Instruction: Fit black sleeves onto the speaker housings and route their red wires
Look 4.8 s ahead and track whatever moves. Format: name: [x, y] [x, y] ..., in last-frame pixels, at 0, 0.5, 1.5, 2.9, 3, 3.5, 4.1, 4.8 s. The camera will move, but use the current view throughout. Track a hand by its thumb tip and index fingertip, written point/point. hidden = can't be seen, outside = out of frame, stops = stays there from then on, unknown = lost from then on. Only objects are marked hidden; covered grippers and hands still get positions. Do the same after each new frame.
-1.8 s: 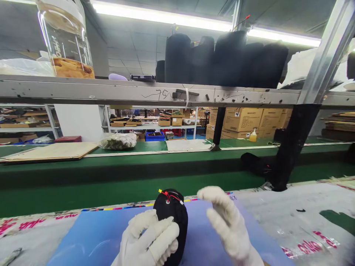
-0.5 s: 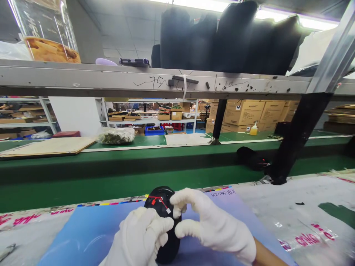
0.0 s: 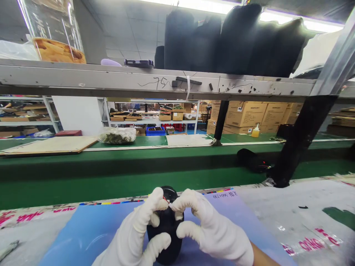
left hand: [162, 231]/[156, 192] [160, 237]/[160, 203] [159, 250]/[162, 242] [152, 225]/[161, 214] [156, 228]/[162, 217] [156, 227]/[155, 231] [158, 229]/[164, 227] [157, 229]/[159, 236]
right hand: [178, 227]/[176, 215] [165, 241]/[152, 235] [164, 235]/[169, 219] [178, 227]/[169, 220] [182, 219]/[178, 213] [186, 214]/[179, 223] [192, 202]/[183, 205] [181, 192]/[181, 193]

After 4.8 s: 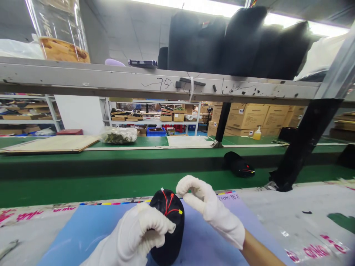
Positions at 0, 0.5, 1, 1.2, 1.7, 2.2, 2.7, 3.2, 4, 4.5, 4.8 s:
black sleeved speaker housing with red wires: [166, 226] [164, 226] [162, 231] [159, 229] [159, 229] [161, 226] [161, 226] [162, 227] [163, 231] [165, 223] [165, 224]
left hand: [158, 232]/[161, 238] [153, 228]/[143, 207] [148, 195]/[142, 193] [146, 196]/[142, 194] [148, 195]/[142, 194] [144, 198]/[140, 188] [161, 235]/[164, 222] [156, 235]/[157, 234] unknown
right hand: [183, 194]/[183, 195] [172, 195]/[171, 200] [165, 197]/[159, 199] [161, 198]/[161, 205] [159, 198]/[152, 197] [177, 180]/[170, 173] [182, 227]/[161, 202] [179, 233]/[162, 194] [183, 247]/[165, 202] [186, 230]/[171, 189] [204, 204]/[195, 168]

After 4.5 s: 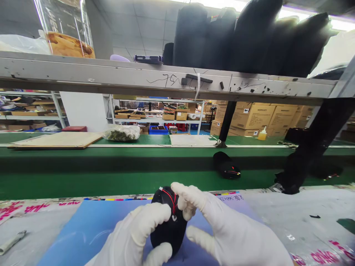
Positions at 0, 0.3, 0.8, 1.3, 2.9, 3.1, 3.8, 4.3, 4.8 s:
black sleeved speaker housing with red wires: [169, 222] [169, 223] [167, 224] [169, 224] [137, 208] hidden hidden hidden hidden
black sleeved speaker housing with red wires: [226, 166] [226, 166] [226, 166] [226, 166] [226, 166] [226, 166] [226, 166] [209, 165] [153, 238]
left hand: [170, 242]/[169, 212] [163, 234]/[158, 199] [165, 229]/[168, 220] [166, 233]/[171, 217] [117, 191]/[119, 164] [123, 220]/[127, 180] [115, 222]/[123, 189] [130, 199]/[134, 176] unknown
right hand: [190, 230]/[175, 188] [209, 204]/[201, 168] [188, 227]/[163, 201] [190, 225]/[165, 202] [135, 209]/[155, 161] unknown

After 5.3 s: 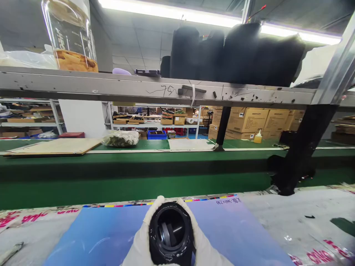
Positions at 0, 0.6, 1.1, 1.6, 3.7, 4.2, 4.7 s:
black sleeved speaker housing with red wires: [171, 234] [173, 233] [174, 240] [174, 237] [169, 240] [173, 216] [171, 227]
left hand: [172, 262]/[161, 204] [172, 253]/[165, 203] [175, 256]/[168, 201] [170, 236]/[168, 201] [154, 209]/[160, 204] [165, 223]/[145, 186] [175, 250]/[155, 196]
right hand: [177, 206]/[158, 202] [185, 211]/[169, 201] [187, 242]/[169, 205] [188, 217]/[171, 202] [186, 234]/[179, 206] [180, 235]/[187, 185] [191, 216]/[182, 187]

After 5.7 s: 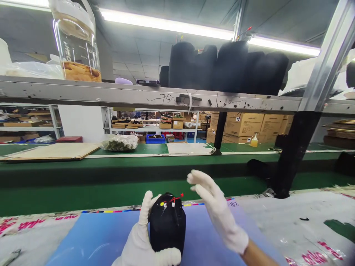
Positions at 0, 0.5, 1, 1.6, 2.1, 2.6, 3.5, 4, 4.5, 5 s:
black sleeved speaker housing with red wires: [168, 229] [169, 226] [169, 228] [168, 229] [168, 229] [169, 231] [177, 230] [175, 232] stops
right hand: [193, 195]/[188, 180] [186, 237]/[183, 221] [179, 239]/[178, 220] [176, 244]/[172, 226] [176, 240]/[167, 216] [194, 196]/[189, 190] [188, 242]/[185, 230] [188, 245]/[180, 228] [191, 244]/[182, 223] [184, 244]/[178, 235]

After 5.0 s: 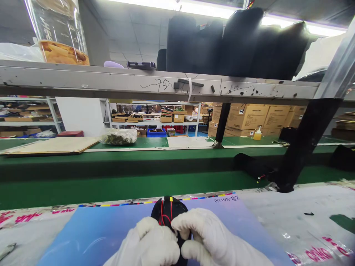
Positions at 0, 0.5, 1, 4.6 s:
left hand: [169, 247]/[165, 249] [169, 236]/[162, 250] [140, 217]/[138, 201] unknown
right hand: [181, 244]/[174, 235] [189, 242]/[174, 238] [195, 248]/[180, 227] [128, 197]/[128, 175]

